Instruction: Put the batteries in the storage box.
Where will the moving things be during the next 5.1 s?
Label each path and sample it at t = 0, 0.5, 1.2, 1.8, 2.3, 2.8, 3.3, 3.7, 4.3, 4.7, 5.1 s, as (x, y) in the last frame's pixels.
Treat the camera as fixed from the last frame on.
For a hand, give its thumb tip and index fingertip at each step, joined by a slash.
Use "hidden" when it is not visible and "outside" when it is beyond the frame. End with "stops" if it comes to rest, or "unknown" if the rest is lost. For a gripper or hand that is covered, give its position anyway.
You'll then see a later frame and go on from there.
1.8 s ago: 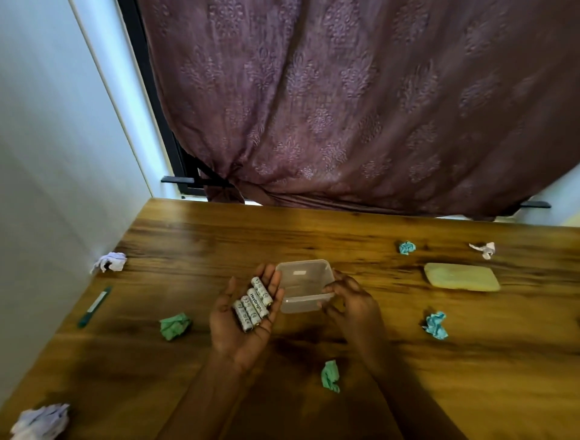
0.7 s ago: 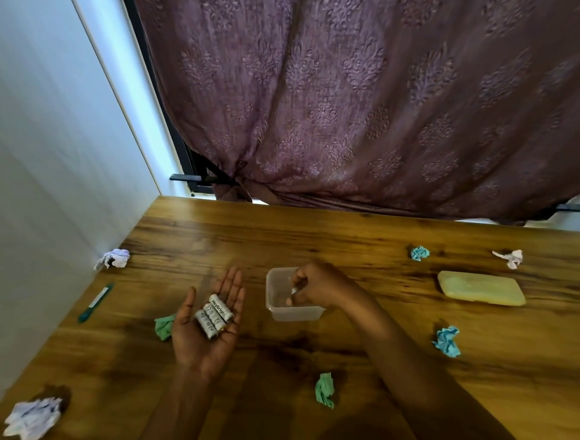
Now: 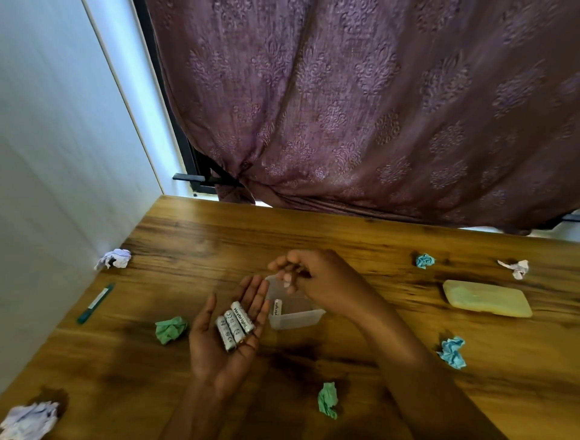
white AA battery: (243, 317) (260, 312) (284, 307) stops
white AA battery: (235, 326) (253, 331) (236, 336) (240, 318) (295, 264) (294, 304) stops
white AA battery: (226, 333) (243, 338) (228, 344) (233, 332) (246, 321) (226, 332) (247, 321) (305, 284) (306, 302) stops
clear plastic storage box: (295, 305) (295, 305) (295, 305) (295, 305) (295, 305) (295, 305) (295, 305) (294, 300) (295, 299) (307, 299) (308, 304)
left hand: (226, 291)/(260, 284) (228, 294)/(268, 286) (209, 306)/(247, 297) (213, 288)/(256, 275) (216, 291)/(255, 276) (221, 289)/(255, 277) (225, 279)/(260, 259) (295, 327)/(272, 275) (296, 322)/(272, 275) (311, 327)/(274, 262) (475, 419)/(483, 398)
right hand: (289, 276)/(271, 271) (260, 322)/(249, 302) (291, 301)/(290, 296) (236, 324)/(226, 304) (291, 278)/(287, 258) (294, 290)/(295, 281) (244, 323)/(241, 299) (304, 292)/(307, 276) (317, 272)/(316, 271) (351, 314)/(351, 291) (491, 429)/(495, 395)

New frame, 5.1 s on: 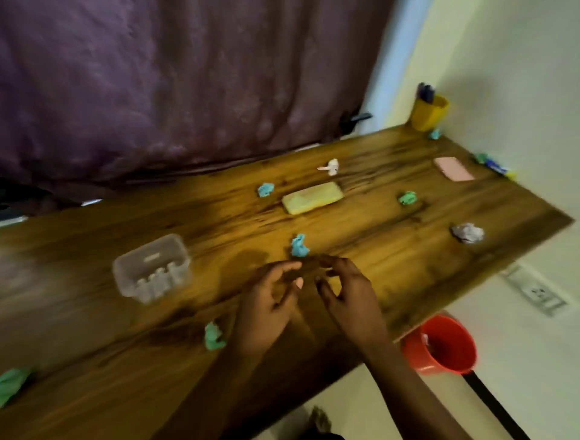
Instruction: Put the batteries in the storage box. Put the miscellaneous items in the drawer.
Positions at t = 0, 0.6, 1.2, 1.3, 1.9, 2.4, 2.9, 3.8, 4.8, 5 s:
clear plastic storage box: (153, 269) (153, 269) (153, 269) (153, 269) (153, 269) (153, 269) (165, 284) stops
pink box lid: (453, 169) (475, 159) (469, 160) (472, 156) (279, 200) (140, 253) (147, 262) (156, 263) stops
left hand: (300, 279)/(302, 262) (453, 165)/(448, 154) (447, 158)/(440, 151) (449, 155)/(446, 150) (279, 222)/(226, 186) (159, 278)/(120, 234) (148, 279)/(120, 244) (138, 250)/(122, 230) outside/(196, 437) outside
right hand: (316, 279)/(315, 257) (460, 180)/(471, 176) (457, 180)/(474, 174) (463, 177)/(475, 172) (300, 205)/(291, 193) (167, 231)/(169, 223) (176, 243)/(179, 232) (159, 243)/(163, 216) (234, 437)/(222, 423) outside

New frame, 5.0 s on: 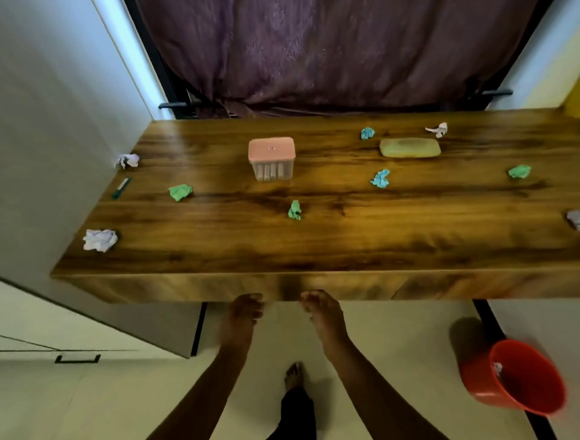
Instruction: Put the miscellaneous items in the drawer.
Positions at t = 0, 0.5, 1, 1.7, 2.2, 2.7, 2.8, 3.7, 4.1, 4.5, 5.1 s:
clear plastic storage box: (273, 167) (273, 167) (273, 167) (273, 167) (273, 167) (273, 167) (273, 167) (271, 180) (326, 362) (358, 419) (389, 428)
pink box lid: (272, 149) (272, 149) (272, 149) (272, 149) (272, 149) (272, 149) (272, 149) (271, 159) (326, 340) (356, 404) (390, 416)
wooden desk drawer: (249, 286) (248, 289) (256, 302) (254, 298) (251, 325) (234, 339) stops
left hand: (254, 296)/(262, 295) (212, 302)/(247, 291) (202, 319)/(242, 312) (252, 364)/(243, 334) outside/(237, 431) (246, 408)/(241, 347) (252, 305)/(242, 272) (249, 156)/(250, 161) (300, 343)/(298, 330) (341, 404)/(325, 368) (380, 430)/(364, 371)
right hand: (303, 293)/(300, 296) (335, 297)/(306, 296) (343, 323)/(309, 318) (291, 367)/(297, 330) outside/(297, 434) (279, 398)/(283, 359) (280, 318)/(286, 287) (290, 155)/(301, 151) (347, 348)/(351, 317) (378, 392)/(377, 362) (404, 415)/(388, 379)

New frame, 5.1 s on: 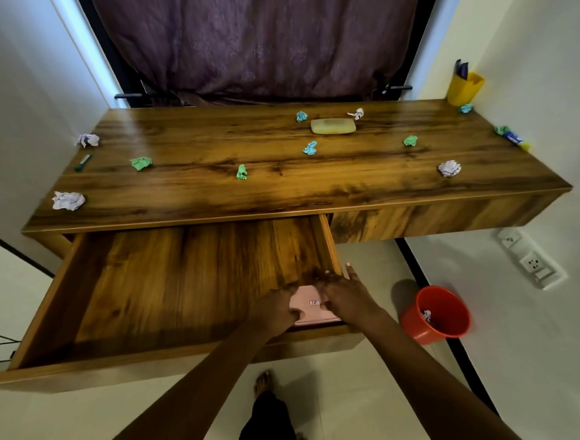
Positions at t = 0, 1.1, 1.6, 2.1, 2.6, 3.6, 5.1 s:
pale yellow flat case: (333, 126) (334, 124) (335, 134) (326, 189) (281, 267) (289, 287) hidden
left hand: (305, 309)/(296, 277) (308, 165)/(289, 152) (307, 165)/(288, 150) (309, 203)/(297, 186) (273, 274)/(269, 253) (274, 295)/(274, 269) (500, 141)/(498, 136)
right hand: (323, 299)/(313, 280) (343, 137)/(342, 116) (345, 139)/(342, 125) (334, 200)/(331, 180) (289, 280)/(282, 251) (302, 271)/(298, 266) (520, 139)/(522, 135)

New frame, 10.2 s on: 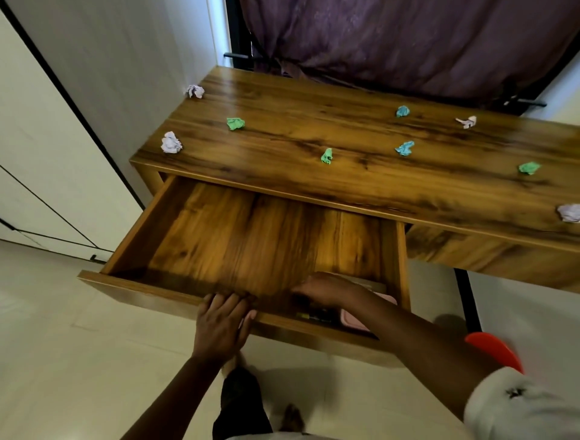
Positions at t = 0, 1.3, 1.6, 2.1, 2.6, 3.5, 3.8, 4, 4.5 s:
small blue sharpener: hidden hidden hidden hidden hidden (542, 204) (390, 209) (323, 221) (294, 244)
left hand: (252, 306)/(250, 305) (528, 246)/(528, 246) outside outside outside (534, 208)/(522, 196) (384, 216)/(382, 198) (313, 231)/(318, 213) (288, 252)/(292, 231)
right hand: (310, 302)/(292, 291) (543, 265)/(542, 261) outside outside outside (540, 212)/(549, 176) (404, 213)/(403, 210) (332, 221)/(331, 216) (298, 245)/(300, 236)

